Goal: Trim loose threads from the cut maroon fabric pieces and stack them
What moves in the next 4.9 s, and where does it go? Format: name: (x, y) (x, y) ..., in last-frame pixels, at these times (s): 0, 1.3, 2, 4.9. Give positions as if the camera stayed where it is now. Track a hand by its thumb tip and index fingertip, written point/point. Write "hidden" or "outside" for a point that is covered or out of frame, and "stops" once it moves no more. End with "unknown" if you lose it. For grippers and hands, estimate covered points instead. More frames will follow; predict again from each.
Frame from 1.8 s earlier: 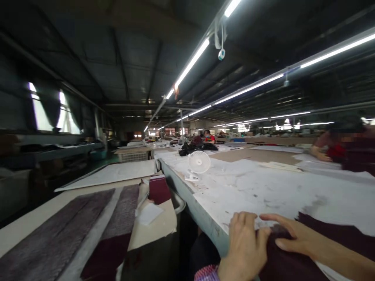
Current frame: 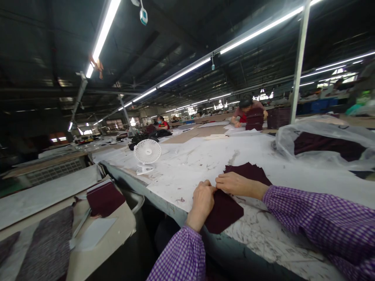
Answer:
left hand: (212, 189)/(220, 191) (199, 195)/(204, 198) (190, 196)/(193, 201) unknown
right hand: (222, 188)/(223, 191) (221, 192)/(208, 196) (213, 193)/(197, 198) unknown

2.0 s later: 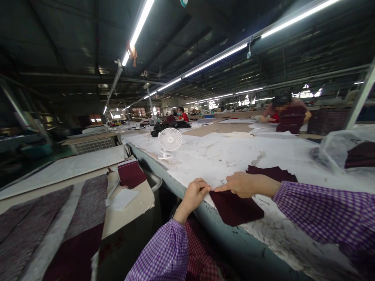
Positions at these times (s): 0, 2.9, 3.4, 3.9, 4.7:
stack of maroon pieces with grey interfacing: (80, 234) (80, 234) (80, 234) (92, 217) (82, 220)

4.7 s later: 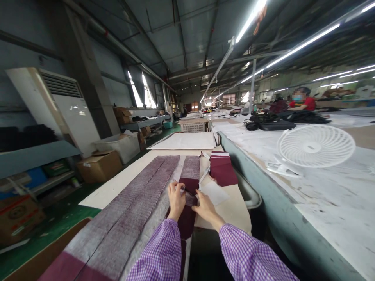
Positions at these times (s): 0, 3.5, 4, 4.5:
right hand: (195, 208)/(196, 191) outside unknown

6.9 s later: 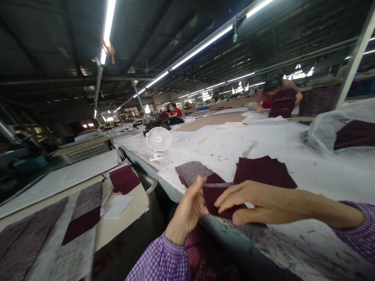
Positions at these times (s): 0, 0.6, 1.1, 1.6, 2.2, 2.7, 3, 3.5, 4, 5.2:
maroon fabric piece: (226, 203) (262, 244) (263, 243) (263, 238) (263, 238) (262, 238) (262, 240) (264, 239) (257, 238) (256, 238)
left hand: (204, 179)/(211, 180) (235, 199)/(237, 193) (245, 197)/(245, 196) (244, 202)/(249, 204) (244, 202)/(249, 204) (240, 201)/(249, 201) (242, 201)/(249, 208) (241, 200)/(248, 204) (224, 205)/(230, 210) (211, 203)/(215, 208)
right hand: (232, 203)/(227, 206) (255, 211)/(240, 200) (257, 209)/(243, 197) (262, 191)/(257, 198) (261, 194)/(260, 199) (259, 195)/(260, 201) (261, 199)/(260, 203) (261, 201)/(247, 202) (261, 202)/(247, 206) (240, 204)/(217, 210)

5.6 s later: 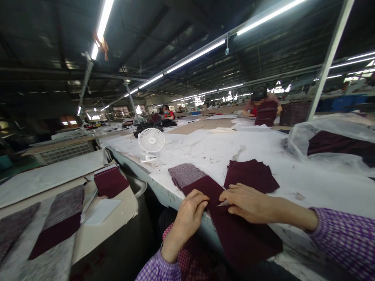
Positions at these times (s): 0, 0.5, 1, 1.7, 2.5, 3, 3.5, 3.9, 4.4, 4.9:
maroon fabric piece: (246, 234) (247, 182) (252, 177) (254, 172) stops
maroon fabric piece: hidden (209, 191) (208, 188) (129, 169) (249, 231) (250, 225) (250, 226) (249, 227) (252, 228) (247, 225)
left hand: (206, 201)/(213, 203) (218, 212)/(214, 202) (208, 197)/(212, 200) (138, 183)/(135, 185) (229, 212)/(231, 202) (233, 196)/(237, 198) (233, 195)/(237, 199) (233, 195)/(238, 199) (234, 196)/(238, 200) (219, 198)/(224, 205)
right hand: (232, 208)/(222, 205) (248, 177)/(246, 170) (251, 162)/(249, 158) (210, 192)/(204, 188) (243, 208)/(228, 189) (247, 188)/(243, 192) (244, 190)/(244, 194) (245, 191)/(244, 197) (246, 187)/(238, 191) (245, 196)/(239, 203)

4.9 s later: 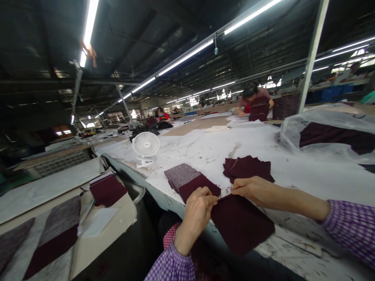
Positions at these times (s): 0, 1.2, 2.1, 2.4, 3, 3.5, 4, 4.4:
maroon fabric piece: (242, 223) (229, 228) (251, 174) (253, 171) (245, 173) stops
maroon fabric piece: (198, 188) (198, 188) (198, 188) (198, 188) (196, 192) (190, 192) (171, 216) (192, 198)
left hand: (215, 198)/(220, 204) (204, 204)/(208, 208) (215, 202)/(209, 194) (210, 195)/(211, 195) (210, 194)/(213, 195) (179, 181)/(181, 186) (167, 187)/(168, 193) (182, 190)/(187, 191)
right hand: (240, 194)/(235, 201) (234, 193)/(212, 202) (243, 160)/(244, 160) (249, 162)/(250, 160) (243, 158)/(239, 155) (203, 191)/(202, 191) (205, 175)/(204, 182) (220, 176)/(225, 208)

